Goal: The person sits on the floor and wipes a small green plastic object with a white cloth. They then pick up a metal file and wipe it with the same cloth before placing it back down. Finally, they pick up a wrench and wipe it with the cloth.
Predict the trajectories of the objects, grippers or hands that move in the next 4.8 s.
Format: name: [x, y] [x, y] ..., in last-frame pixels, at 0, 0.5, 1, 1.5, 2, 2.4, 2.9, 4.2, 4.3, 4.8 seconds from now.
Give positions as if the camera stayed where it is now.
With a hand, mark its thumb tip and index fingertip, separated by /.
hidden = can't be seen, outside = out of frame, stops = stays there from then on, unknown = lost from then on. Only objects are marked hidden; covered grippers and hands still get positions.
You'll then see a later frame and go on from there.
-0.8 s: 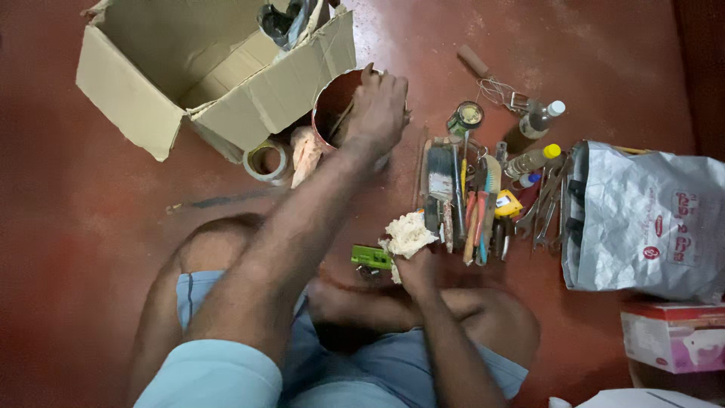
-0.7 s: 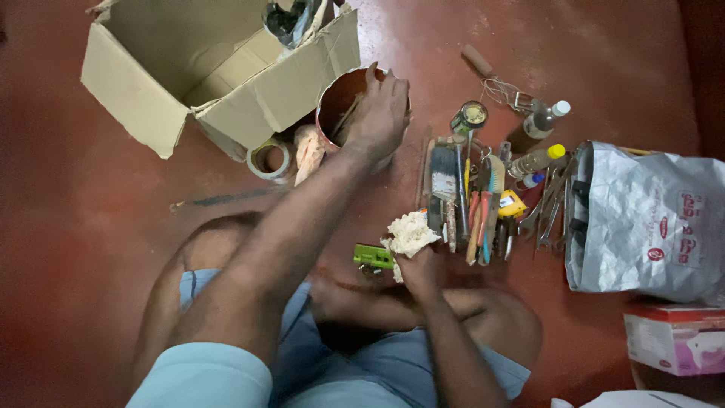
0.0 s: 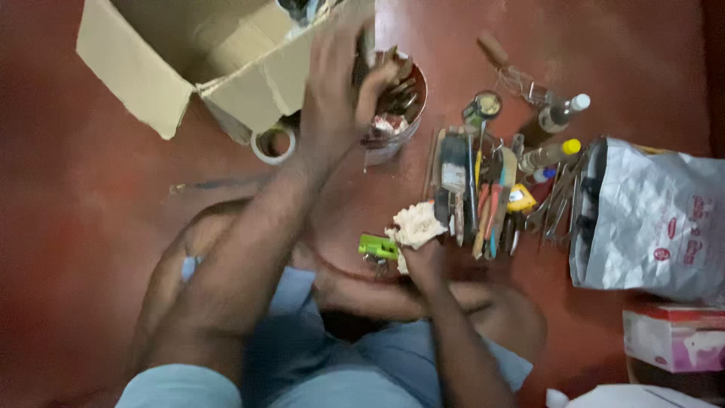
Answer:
white cloth: [416, 227] [431, 224] [401, 203] [403, 187] [439, 195] [415, 202] [409, 205] [421, 209] [430, 204] [438, 208]
large silver wrench: [364, 54] [345, 153] [374, 174] [397, 190] [415, 203] [399, 213] [392, 218] [399, 226] [405, 225] [409, 230]
left hand: [389, 75]/[366, 27] [296, 115]/[295, 78] [379, 182]/[395, 164] [380, 186]/[393, 162] [396, 226]/[390, 226] [395, 232]/[380, 213] [393, 234]/[376, 216] [394, 251]/[378, 195] [402, 251]/[384, 199] [401, 256]/[401, 212]
right hand: [399, 245]/[406, 234] [463, 224]/[432, 208] [383, 236]/[391, 210] [391, 191]/[398, 182] [447, 178]/[445, 171] [411, 199]/[410, 189] [410, 203]/[415, 193] [418, 199]/[416, 187] [429, 189]/[429, 182] [429, 200]/[438, 187]

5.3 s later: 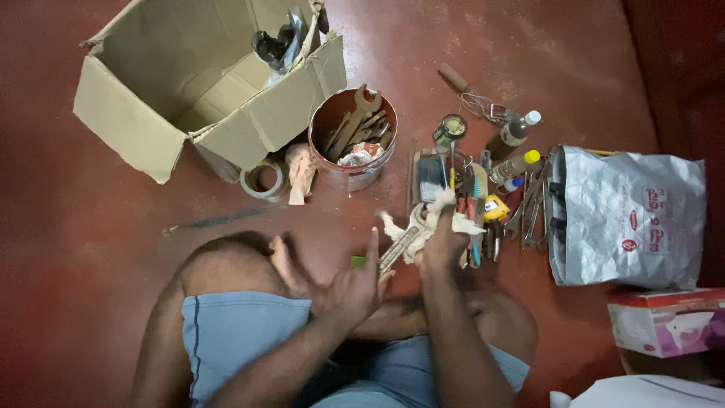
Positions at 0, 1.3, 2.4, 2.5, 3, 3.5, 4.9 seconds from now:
white cloth: [428, 226] [416, 237] [401, 225] [396, 227] [387, 222] [363, 241] [384, 259]
large silver wrench: [399, 246] [375, 247] [370, 261] [364, 264] [371, 261] [381, 247] [390, 247]
left hand: [388, 279]/[368, 229] [351, 276]/[354, 227] [360, 282]/[356, 232] [352, 279]/[348, 238] [365, 280]/[350, 230] [366, 283]/[351, 229] [359, 286]/[359, 243]
right hand: [446, 205]/[458, 199] [397, 229]/[402, 221] [378, 244]/[387, 230] [366, 255]/[372, 234] [382, 234]/[379, 215] [359, 261]/[349, 243] [391, 236]/[398, 222]

